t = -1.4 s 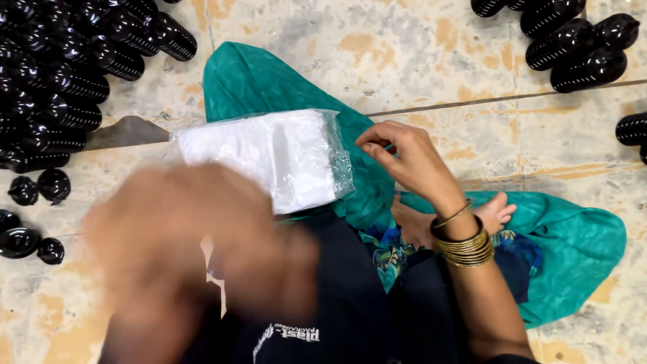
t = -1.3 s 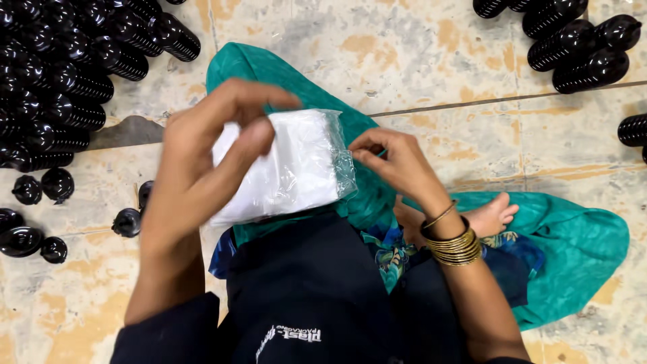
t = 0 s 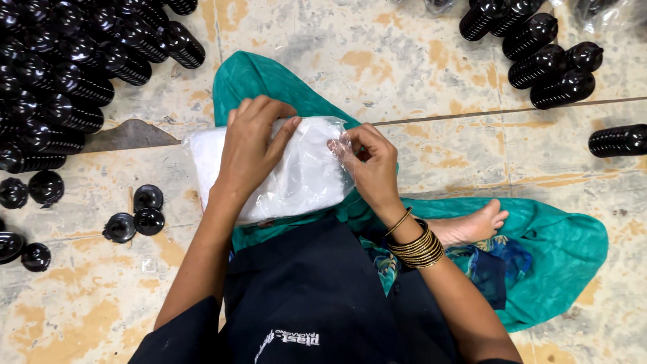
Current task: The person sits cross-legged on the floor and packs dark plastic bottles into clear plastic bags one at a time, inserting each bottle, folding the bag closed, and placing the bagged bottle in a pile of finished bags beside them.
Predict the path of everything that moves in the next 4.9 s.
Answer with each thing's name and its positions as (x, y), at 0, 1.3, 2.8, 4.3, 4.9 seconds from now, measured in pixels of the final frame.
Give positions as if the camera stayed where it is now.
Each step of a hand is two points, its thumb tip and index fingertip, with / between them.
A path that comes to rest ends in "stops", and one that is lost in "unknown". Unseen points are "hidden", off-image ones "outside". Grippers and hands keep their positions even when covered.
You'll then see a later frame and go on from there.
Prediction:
pack of clear plastic bags: (275, 170) (194, 175) stops
bunch of clear plastic bags: hidden (521, 106) (409, 133) (439, 113) (401, 132)
black ribbed plastic bottle: (537, 66) (537, 66) (521, 92) hidden (482, 103)
left hand: (296, 121)/(291, 117) (166, 134)/(128, 112) (406, 106)/(409, 95) (410, 108)/(410, 95) (392, 114)/(407, 109)
right hand: (331, 145)/(341, 145) (590, 92)/(579, 87) (505, 101)/(536, 74) (494, 119)/(483, 119) (455, 145)/(453, 121)

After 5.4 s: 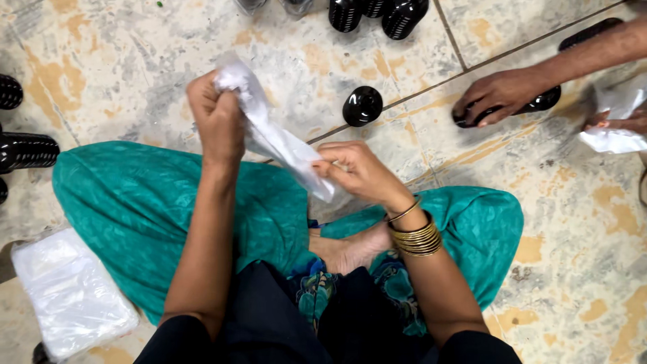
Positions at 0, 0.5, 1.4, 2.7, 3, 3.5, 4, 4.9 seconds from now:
bunch of clear plastic bags: (275, 131) (276, 134) (333, 171) (324, 145) (324, 141) (331, 138) (328, 141) (324, 149)
left hand: (238, 96)/(249, 101) (238, 94)/(246, 99) (342, 164)/(340, 131) (328, 98)/(326, 103) (330, 106)/(326, 109) (332, 101)/(330, 108) (327, 104)/(329, 112) (325, 106)/(329, 112)
right hand: (318, 166)/(316, 165) (318, 163)/(317, 166) (329, 151)/(330, 145) (336, 112)/(347, 131) (340, 113)/(351, 127) (355, 105)/(358, 115) (346, 108)/(347, 113) (351, 113)/(351, 118)

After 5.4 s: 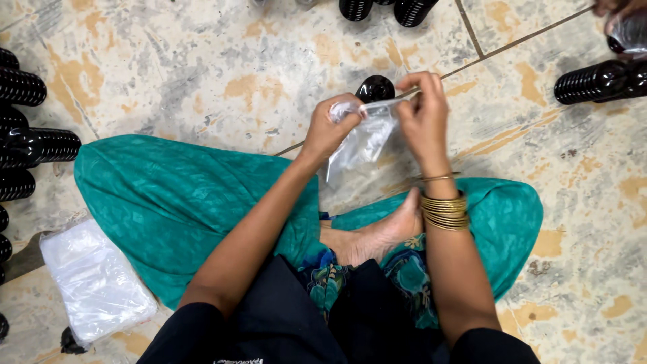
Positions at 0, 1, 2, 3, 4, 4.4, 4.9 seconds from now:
bunch of clear plastic bags: (349, 145) (326, 145) (320, 141) (328, 144) (344, 121) (347, 131) (340, 133)
black ribbed plastic bottle: (375, 93) (355, 110) (356, 110) (464, 47) outside outside hidden
black ribbed plastic bottle: (413, 11) (413, 11) (413, 11) (413, 11) (378, 110) (379, 105) (379, 105)
single clear plastic bag: (377, 123) (351, 113) (352, 114) (464, 45) outside outside hidden
left hand: (359, 115)/(364, 114) (351, 85)/(352, 99) (346, 88)/(343, 102) (337, 83)/(341, 117) (354, 89)/(347, 85) (356, 86)/(351, 95) (349, 80)/(332, 102)
right hand: (404, 103)/(401, 86) (378, 109)/(356, 90) (365, 94)/(357, 87) (447, 52)/(476, 8) (386, 97)/(390, 87) (374, 87)/(374, 104) (358, 108)/(363, 112)

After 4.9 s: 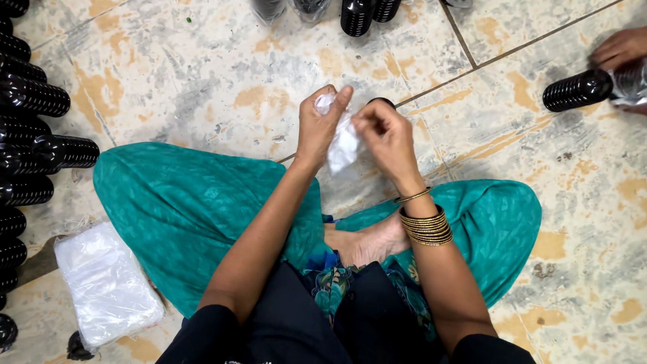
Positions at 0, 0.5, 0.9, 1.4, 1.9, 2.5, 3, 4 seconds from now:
left hand: (351, 92)/(335, 113) (365, 107)/(362, 106) (357, 100)/(351, 107) (360, 105)/(342, 114) (356, 107)/(348, 111) (357, 106)/(348, 109) (359, 108)/(342, 114) (355, 103)/(353, 108)
right hand: (360, 118)/(365, 122) (375, 109)/(372, 111) (367, 110)/(371, 118) (369, 110)/(370, 113) (371, 110)/(371, 113) (366, 111)/(373, 100) (377, 103)/(374, 106) (374, 112)/(371, 116)

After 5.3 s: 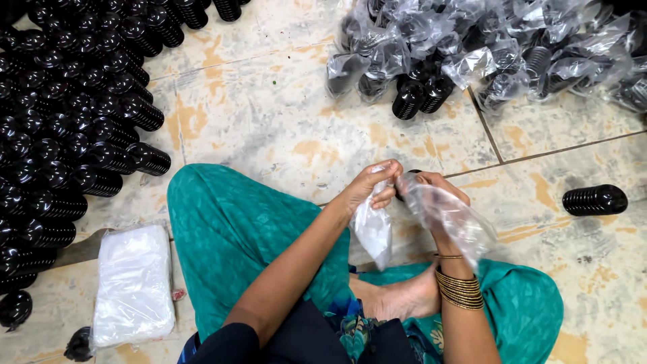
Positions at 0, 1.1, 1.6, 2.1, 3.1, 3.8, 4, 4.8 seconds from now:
bunch of clear plastic bags: (372, 224) (365, 227) (355, 228) (347, 216) (365, 225) (356, 205) (350, 204) (354, 155)
black ribbed plastic bottle: (408, 183) (408, 183) (408, 183) (404, 185) (395, 196) (391, 200) (391, 200) (396, 197)
single clear plastic bag: (450, 217) (416, 208) (415, 210) (410, 209) (402, 198) (399, 202) (399, 203) (404, 199)
left hand: (394, 164)/(397, 177) (396, 188)/(392, 182) (394, 192)/(394, 187) (397, 177)/(390, 178) (395, 170)/(388, 183) (374, 157)/(377, 153) (361, 151)/(362, 152) (279, 63)/(289, 43)
right hand: (420, 184)/(419, 181) (433, 188)/(425, 169) (433, 188)/(425, 171) (418, 183)/(414, 172) (405, 191)/(405, 184) (411, 202)/(407, 189) (408, 207)/(408, 179) (431, 214)/(416, 186)

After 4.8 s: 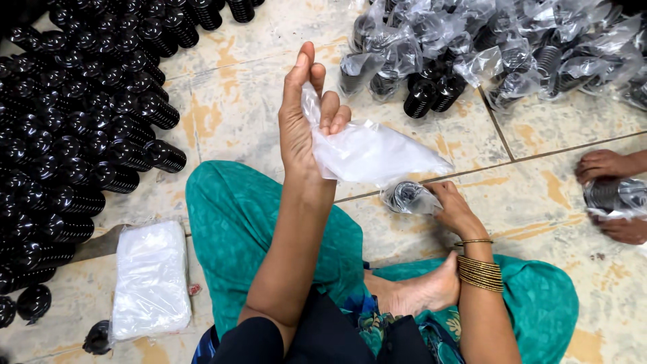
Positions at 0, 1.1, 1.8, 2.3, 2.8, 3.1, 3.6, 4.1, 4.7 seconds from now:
bunch of clear plastic bags: (369, 152) (354, 259) (361, 246) (358, 236) (362, 208) (326, 222) (351, 239) (333, 219) (341, 237)
black ribbed plastic bottle: (404, 196) (405, 199) (406, 197) (405, 198) (408, 198) (403, 200) (411, 206) (407, 208) (416, 176)
single clear plastic bag: (412, 198) (412, 202) (421, 195) (419, 201) (410, 200) (403, 199) (411, 206) (405, 207) (414, 175)
left hand: (298, 62)/(307, 42) (258, 73)/(279, 74) (285, 64)/(297, 43) (275, 82)/(296, 80) (289, 79)/(317, 118) (383, 190)/(376, 187) (396, 208)/(397, 206) (387, 210)/(384, 202) (386, 183)/(382, 199)
right hand: (439, 213)/(425, 185) (436, 217)/(428, 189) (430, 214)/(429, 194) (418, 227)/(434, 174) (406, 214)/(403, 182) (404, 217)/(402, 183) (407, 229)/(415, 183) (406, 227)/(406, 186) (418, 190)/(412, 160)

